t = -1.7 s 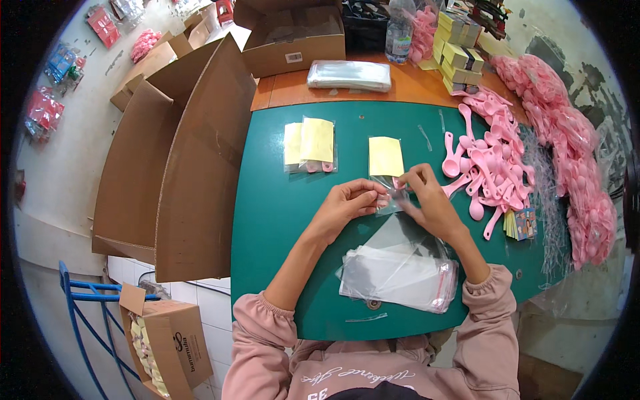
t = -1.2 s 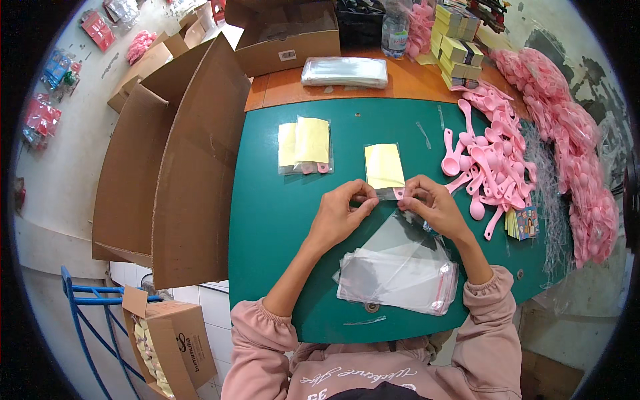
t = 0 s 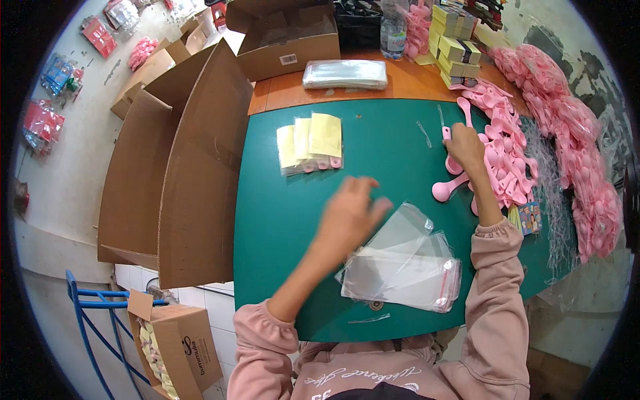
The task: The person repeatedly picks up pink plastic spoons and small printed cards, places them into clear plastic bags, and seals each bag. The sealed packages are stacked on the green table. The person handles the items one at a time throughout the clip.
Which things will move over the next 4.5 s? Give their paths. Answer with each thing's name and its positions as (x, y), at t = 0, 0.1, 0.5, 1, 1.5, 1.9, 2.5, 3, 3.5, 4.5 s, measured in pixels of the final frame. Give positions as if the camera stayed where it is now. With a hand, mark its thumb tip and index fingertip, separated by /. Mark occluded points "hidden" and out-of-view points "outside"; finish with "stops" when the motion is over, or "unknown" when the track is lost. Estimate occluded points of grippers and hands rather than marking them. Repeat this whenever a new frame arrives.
pink plastic spoon: (451, 150) (451, 148) (472, 133) (436, 206) (434, 206) (435, 200) (430, 204) (385, 236) (347, 220) (359, 230)
clear plastic bag: (392, 236) (397, 232) (398, 231) (390, 238) (388, 230) (390, 233) (388, 232) (387, 228) (367, 199) (379, 217)
printed card with yellow back: hidden hidden hidden hidden hidden hidden hidden (531, 221) (529, 217) (447, 184)
left hand: (380, 203)/(372, 186) (396, 218)/(392, 196) (392, 218)/(394, 200) (397, 220)/(396, 209) (391, 212)/(384, 207) (390, 220)/(388, 209) (394, 216)/(395, 207) (401, 198)/(412, 209) (373, 166)/(389, 179) (396, 188)/(405, 205)
right hand: (446, 141)/(455, 136) (451, 138)/(458, 135) (483, 122)/(482, 121) (445, 187)/(447, 180) (443, 190)/(446, 178) (450, 186)/(470, 173) (447, 190)/(466, 179) (456, 206)/(425, 195) (539, 216)/(541, 211) (466, 181)/(465, 173)

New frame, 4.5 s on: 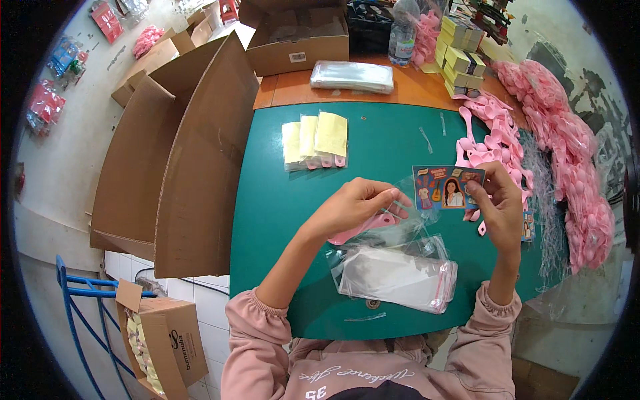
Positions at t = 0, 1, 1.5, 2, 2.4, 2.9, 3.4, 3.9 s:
pink plastic spoon: (362, 227) (369, 244) (368, 251) (395, 216) (408, 165) hidden hidden hidden
clear plastic bag: (380, 217) (396, 234) (387, 240) (401, 209) (412, 164) (386, 169) (380, 174) (386, 177)
printed card with yellow back: (449, 187) (412, 228) (398, 234) (398, 203) (403, 154) (386, 159) (381, 165) (384, 165)
left hand: (398, 189)/(405, 207) (410, 218)/(411, 208) (411, 217)/(409, 187) (368, 212)/(379, 180) (370, 169)/(360, 150) (372, 193)/(370, 174) (364, 195)/(372, 180) (370, 197)/(384, 201)
right hand: (465, 186)/(465, 179) (435, 215)/(435, 211) (408, 234)/(407, 218) (425, 211)/(434, 211) (424, 174)/(427, 161) (380, 215)/(383, 203) (380, 236)/(386, 229) (405, 219)/(405, 189)

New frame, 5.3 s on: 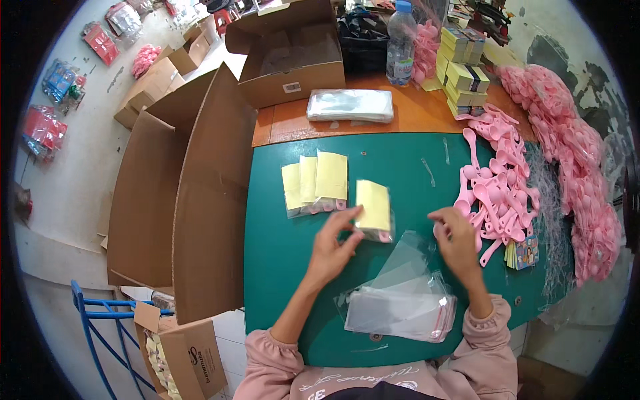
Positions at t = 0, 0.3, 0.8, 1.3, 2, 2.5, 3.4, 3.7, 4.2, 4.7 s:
clear plastic bag: (374, 211) (323, 177) stops
printed card with yellow back: (373, 205) (321, 171) stops
pink plastic spoon: hidden (454, 216) (456, 212) (439, 227) (395, 263) (364, 270) (366, 275) stops
clear plastic bag: (400, 265) (400, 265) (390, 270) (390, 267) (394, 265) (385, 257) (386, 269) stops
printed card with yellow back: hidden hidden (527, 258) (527, 258) (527, 258) (527, 248) (445, 241) (439, 248) (452, 238) (457, 236)
left hand: (361, 236)/(359, 207) (372, 233)/(368, 211) (387, 248)/(391, 239) (394, 246)/(395, 238) (404, 242)/(404, 252) (395, 229)/(402, 245) (405, 240)/(408, 250) (405, 238)/(406, 249) (407, 240)/(408, 251) (408, 240)/(410, 252)
right hand: (439, 224)/(435, 214) (469, 219)/(465, 207) (466, 217)/(467, 205) (461, 215)/(462, 205) (432, 244)/(429, 231) (536, 237)/(539, 235) (465, 232)/(469, 229) (460, 236)/(463, 234) (465, 232)/(468, 231) (473, 233)/(478, 230)

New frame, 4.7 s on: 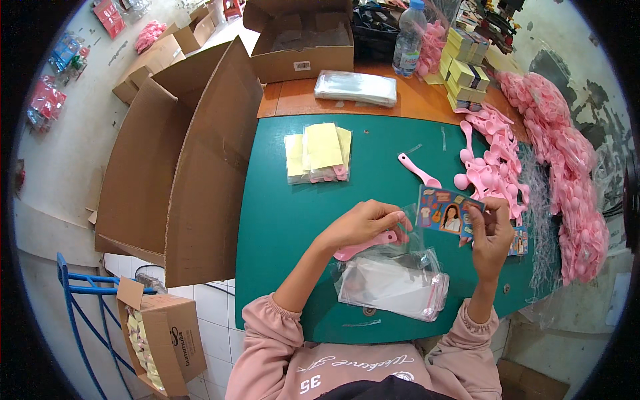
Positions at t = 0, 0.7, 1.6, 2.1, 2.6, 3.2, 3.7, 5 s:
pink plastic spoon: (365, 244) (368, 243) (377, 259) (395, 244) (410, 208) (403, 210) (395, 221) (392, 224)
clear plastic bag: (385, 236) (386, 235) (393, 251) (402, 237) (397, 201) (391, 198) (387, 206) (383, 202)
printed card with yellow back: (451, 212) (430, 229) (405, 245) (403, 230) (392, 187) (390, 187) (386, 194) (383, 197)
left hand: (404, 214)/(405, 229) (403, 215)/(404, 223) (415, 235)/(419, 209) (382, 241)/(398, 207) (379, 224)/(374, 204) (380, 234)/(369, 200) (384, 234)/(366, 196) (370, 234)/(368, 228)
right hand: (466, 210)/(472, 208) (447, 220)/(454, 218) (415, 244)/(415, 231) (422, 236)/(423, 229) (409, 227)/(412, 207) (396, 250)/(399, 240) (397, 249)/(401, 243) (397, 234)/(398, 230)

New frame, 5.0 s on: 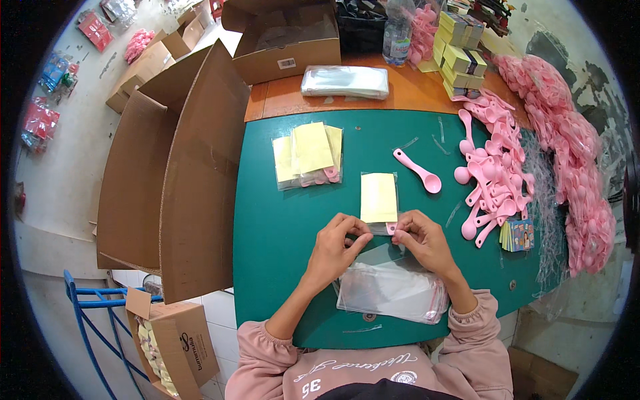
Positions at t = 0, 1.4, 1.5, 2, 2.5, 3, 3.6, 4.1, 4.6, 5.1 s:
pink plastic spoon: (390, 225) (345, 189) stops
clear plastic bag: (379, 203) (339, 164) stops
printed card with yellow back: (379, 197) (341, 159) stops
pink plastic spoon: (418, 170) (443, 186) (440, 193) (424, 211) (390, 246) (370, 244) (367, 249) (371, 253) (376, 274) (399, 223)
clear plastic bag: (388, 265) (397, 259) (389, 247) (381, 239) (395, 237) (393, 222) (391, 229) (388, 241) (394, 261) (406, 215)
printed card with yellow back: (522, 235) (522, 235) (522, 235) (522, 235) (522, 235) (520, 232) (535, 236) (445, 238) (404, 255) (409, 209)
left hand: (368, 236)/(366, 229) (397, 248)/(399, 236) (395, 237)/(393, 232) (394, 225)/(395, 217) (401, 213)/(409, 222) (396, 205)/(406, 214) (398, 211)/(404, 220) (404, 222)/(409, 229) (416, 248)/(419, 219) (377, 214)/(385, 192)
right hand: (396, 234)/(397, 230) (445, 174)/(441, 163) (454, 179)/(448, 172) (441, 195)/(451, 181) (443, 232)/(423, 209) (529, 228)/(537, 225) (544, 222)/(545, 224) (471, 228)/(472, 224) (418, 256)/(430, 242) (428, 213)/(438, 210)

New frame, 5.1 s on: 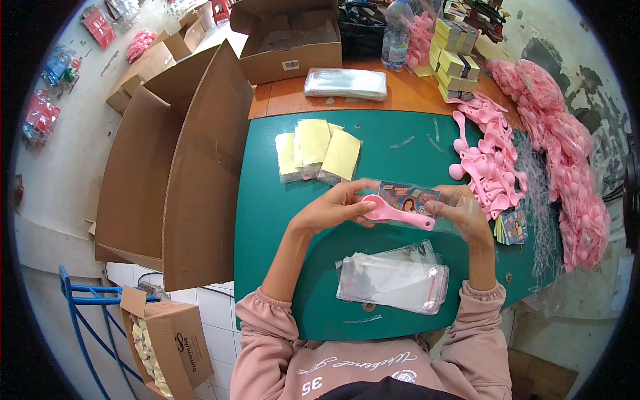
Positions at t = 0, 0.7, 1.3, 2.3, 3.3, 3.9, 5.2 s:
pink plastic spoon: (397, 214) (397, 188) hidden (391, 204) (399, 212) (402, 215) (319, 180)
clear plastic bag: (404, 206) (404, 189) (393, 183) (387, 192) (388, 200) (388, 195) (318, 158)
printed card with yellow back: (407, 199) (396, 180) (396, 167) (389, 179) (387, 186) (387, 189) (320, 151)
left hand: (376, 205)/(383, 186) (369, 188)/(369, 181) (373, 216)/(372, 199) (367, 217)/(355, 197) (373, 228)/(372, 219) (378, 225)/(371, 222) (323, 153)/(278, 129)
right hand: (424, 205)/(434, 203) (411, 212)/(407, 187) (390, 215)/(389, 197) (387, 243)/(393, 236) (403, 226)/(409, 218) (409, 212)/(412, 214) (388, 212)/(387, 197)

